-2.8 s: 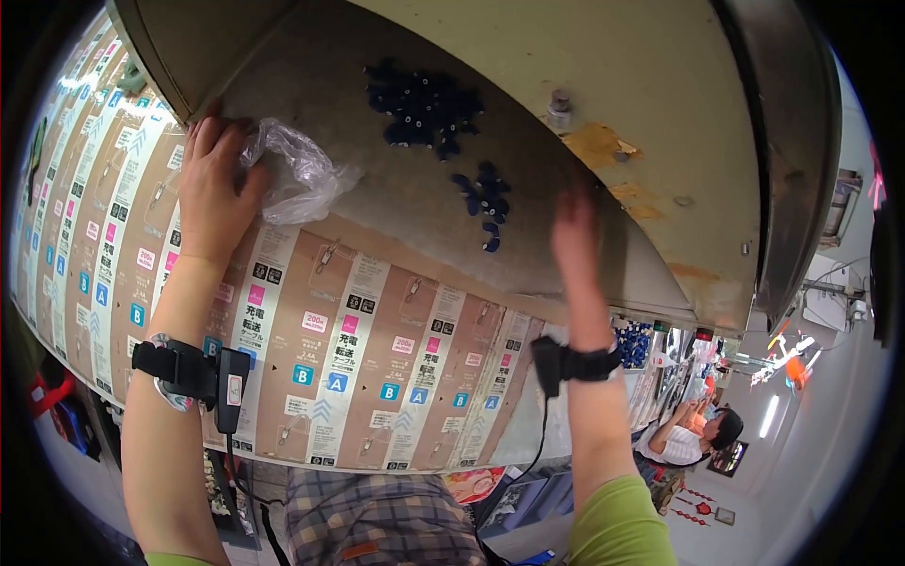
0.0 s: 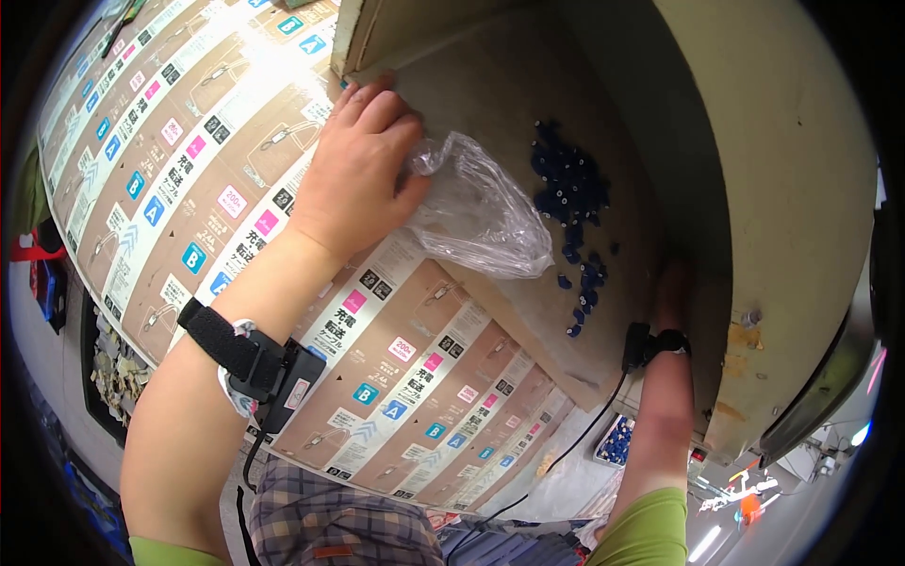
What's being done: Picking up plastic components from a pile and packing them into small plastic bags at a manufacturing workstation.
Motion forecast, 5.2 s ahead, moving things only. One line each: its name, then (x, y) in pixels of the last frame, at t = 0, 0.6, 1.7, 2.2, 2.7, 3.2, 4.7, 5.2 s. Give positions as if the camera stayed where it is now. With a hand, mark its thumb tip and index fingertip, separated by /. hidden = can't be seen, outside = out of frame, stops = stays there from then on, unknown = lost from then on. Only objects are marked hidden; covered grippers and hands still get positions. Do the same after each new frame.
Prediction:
clear plastic bag for blue parts: (478, 209) (479, 208) (481, 261) (518, 214) (460, 180) (441, 148) (407, 202) (399, 197)
handful of blue plastic parts: (568, 181) (568, 181) (562, 190) (571, 226) (578, 267) (517, 179) (428, 193) (428, 193)
handful of blue plastic parts: (568, 181) (568, 181) hidden hidden hidden hidden (531, 140) (509, 191)
left hand: (415, 169)/(415, 137) (407, 170)/(412, 134) (412, 270)/(396, 220) (461, 221)/(437, 196) (455, 211)/(429, 178) (458, 238)/(438, 218) (382, 275)/(351, 231) (365, 237)/(353, 209)

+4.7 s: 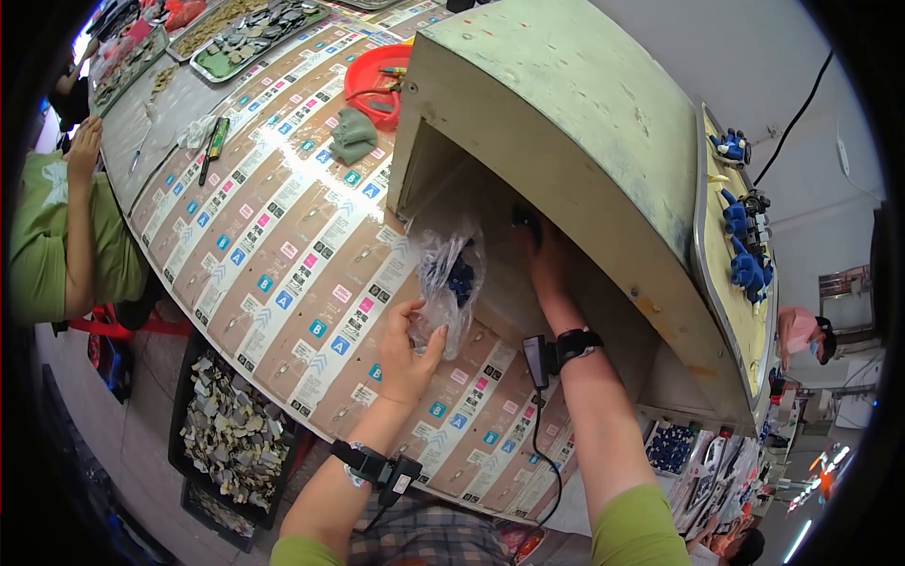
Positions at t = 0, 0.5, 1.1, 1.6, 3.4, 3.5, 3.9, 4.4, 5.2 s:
handful of blue plastic parts: (527, 222) (514, 264) (443, 284) (450, 297) hidden hidden hidden hidden hidden
handful of blue plastic parts: (590, 299) (590, 299) (590, 299) (529, 220) hidden hidden (572, 270) (441, 291) (442, 295)
left hand: (441, 328)/(419, 305) (428, 306)/(418, 292) (417, 306)/(408, 284) (414, 321)/(405, 296) (409, 319)/(402, 295) (409, 318)/(402, 294) (415, 311)/(406, 289) (405, 296)/(394, 274) (416, 316)/(400, 288)
right hand: (522, 230)/(540, 211) (523, 222)/(512, 232) (438, 286)/(446, 267) (536, 217)/(562, 202) (546, 246)/(555, 240) (545, 246)/(554, 239) (572, 236)/(577, 234) (433, 286)/(441, 274) (545, 268)/(552, 261)

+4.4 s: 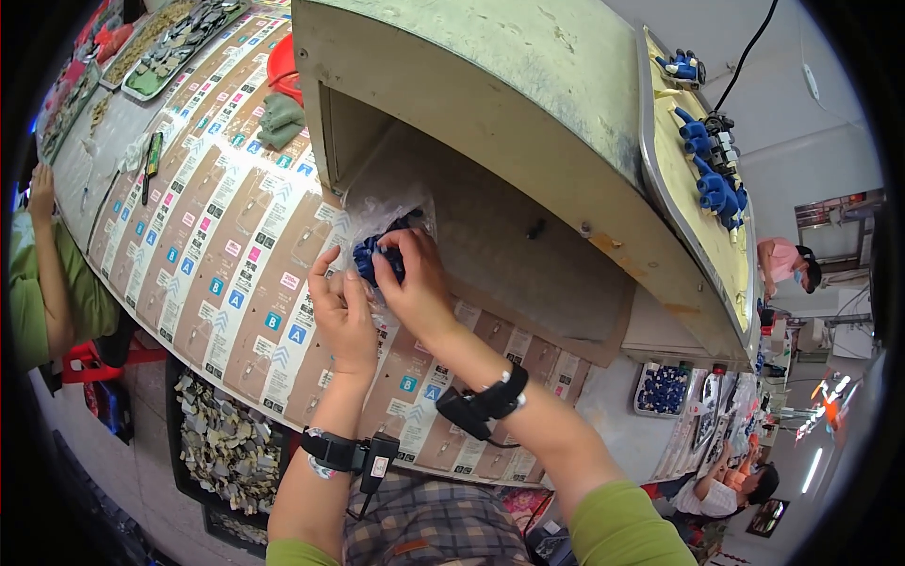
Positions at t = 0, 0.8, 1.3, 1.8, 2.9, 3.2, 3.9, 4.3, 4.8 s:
clear plastic bag for blue parts: (385, 241) (388, 264) stops
green cloth: (281, 122) (281, 122) (281, 122) (281, 122) (489, 285) (491, 268) (493, 233) (517, 238) (546, 245)
left hand: (351, 272)/(337, 251) (367, 291)/(346, 265) (370, 295)/(353, 267) (312, 243)/(296, 226) (412, 268)/(406, 244) (488, 324)/(487, 294) (487, 322)/(488, 273) (495, 320)/(495, 270) (495, 320)/(499, 269)
right hand: (379, 257)/(386, 243) (502, 220)/(508, 212) (492, 226)/(490, 209) (470, 260)/(471, 242) (495, 270)/(498, 252) (485, 211)/(497, 191) (514, 259)/(500, 233) (617, 261)/(614, 241) (603, 271)/(594, 250)

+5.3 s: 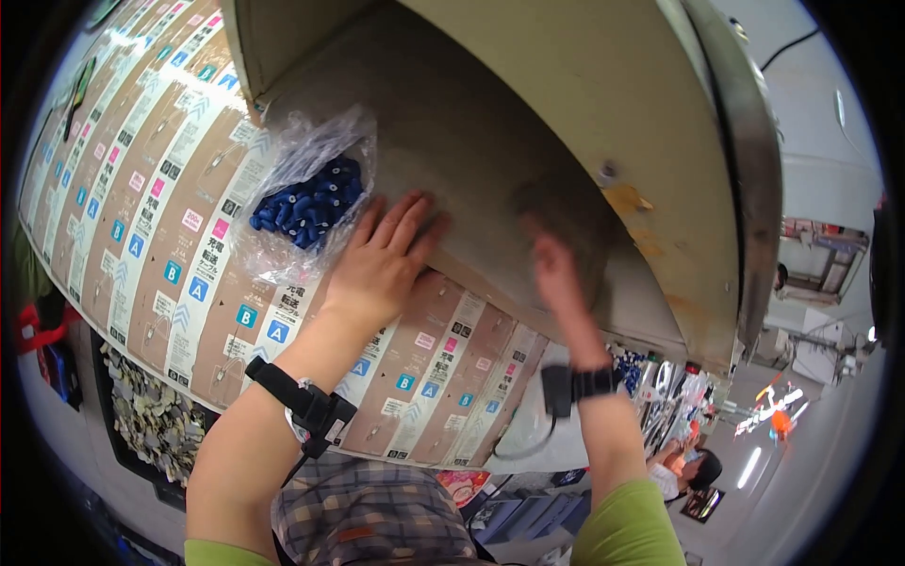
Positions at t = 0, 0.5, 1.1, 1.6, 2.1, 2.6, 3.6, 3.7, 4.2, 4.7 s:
green cloth: (544, 209) (455, 329) (433, 342) (497, 359) (492, 332) (486, 310) (448, 331) (469, 339) (560, 373) (513, 435)
clear plastic bag with yellow parts: hidden (554, 413) (554, 413) (554, 413) (554, 413) (554, 413) (546, 415) (584, 435) (507, 455) (447, 386)
left hand: (431, 274)/(445, 217) (436, 267)/(453, 217) (433, 252)/(449, 207) (317, 440)/(330, 455) (358, 423)/(383, 425) (293, 416)/(309, 409) (545, 395)/(557, 391) (584, 404)/(605, 399) (488, 440)/(506, 404) (435, 330)/(440, 277)
right hand: (539, 259)/(521, 247) (485, 360)/(458, 336) (460, 378)/(445, 353) (504, 390)/(505, 366) (500, 360)/(497, 333) (470, 344)/(473, 318) (437, 379)/(461, 350) (510, 373)/(529, 343) (556, 398)/(571, 375) (516, 453)/(517, 435)

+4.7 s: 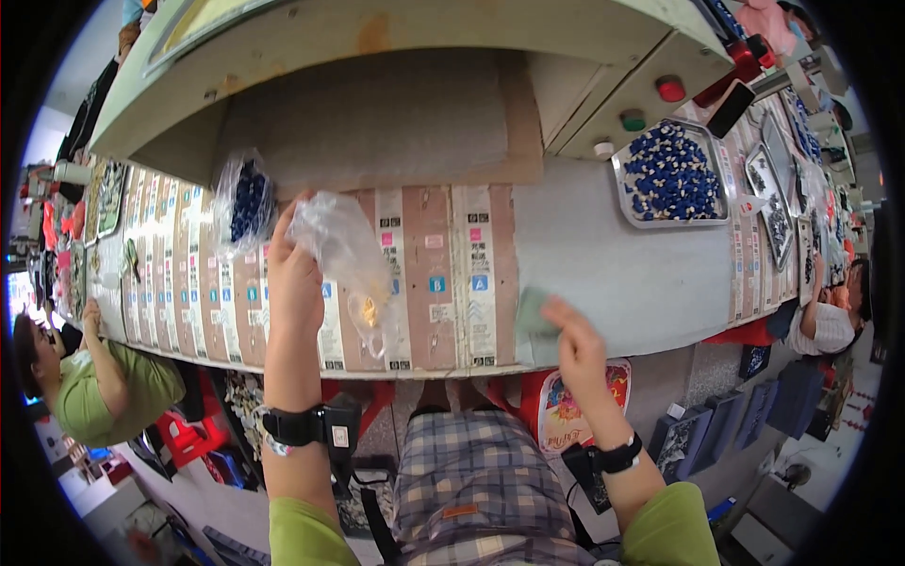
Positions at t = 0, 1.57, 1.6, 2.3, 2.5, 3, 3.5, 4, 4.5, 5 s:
clear plastic bag for blue parts: (246, 201) (246, 201) (246, 201) (256, 208) (227, 222) (246, 282) (251, 290) (255, 298) (269, 304) hidden
green cloth: (536, 313) (164, 203) (165, 191) (186, 190) stops
clear plastic bag with yellow parts: (349, 266) (316, 252) stops
left hand: (317, 229)/(309, 196) (171, 207)/(166, 211) (171, 194)/(164, 197) (250, 260)/(239, 247) (208, 272)/(199, 264) (207, 327)/(206, 324) (248, 301)/(254, 293) (253, 300)/(253, 289) (249, 300)/(243, 288) (261, 291)/(271, 288)
right hand: (566, 337)/(545, 311) (337, 390)/(337, 378) (333, 385)/(334, 373) (275, 172)/(280, 165) (255, 188)/(269, 178) (262, 265)/(261, 241) (213, 317)/(198, 300) (254, 329)/(264, 321) (263, 295)/(260, 288) (261, 303)/(271, 295)

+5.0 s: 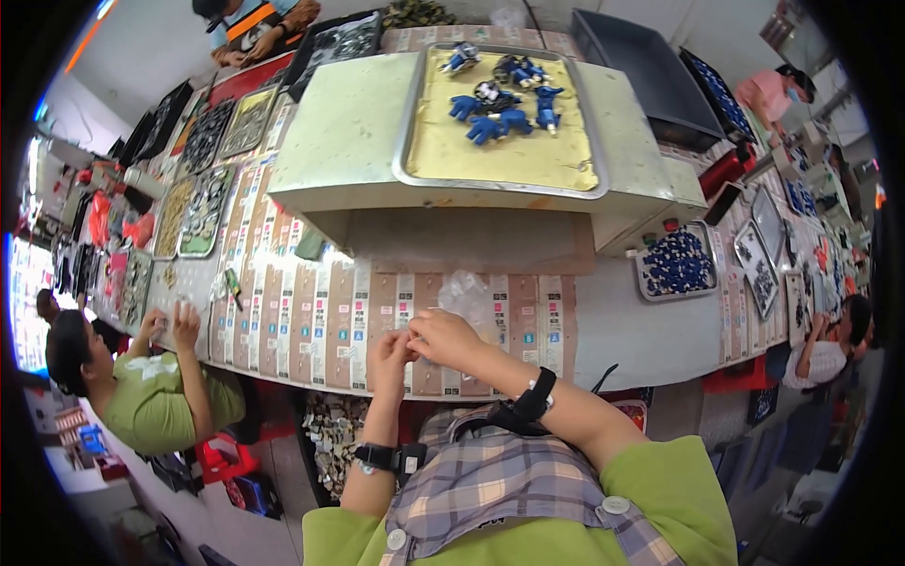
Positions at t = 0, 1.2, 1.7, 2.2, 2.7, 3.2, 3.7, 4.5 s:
clear plastic bag for blue parts: hidden (432, 349) (438, 350) (444, 376) (481, 401) (467, 488) outside outside
clear plastic bag with yellow parts: (468, 301) (468, 301) (452, 307) (499, 329) (499, 335) (479, 439) (471, 559) outside
left hand: (402, 335)/(407, 334) (412, 342)/(412, 325) (440, 340)/(437, 328) (481, 388)/(484, 361) (478, 383)/(481, 376) (506, 496)/(508, 486) outside outside
right hand: (413, 343)/(417, 338) (424, 332)/(423, 334) (459, 306)/(460, 281) (525, 312)/(528, 297) (523, 329)/(525, 310) (490, 436)/(463, 379) (461, 536)/(451, 542) outside

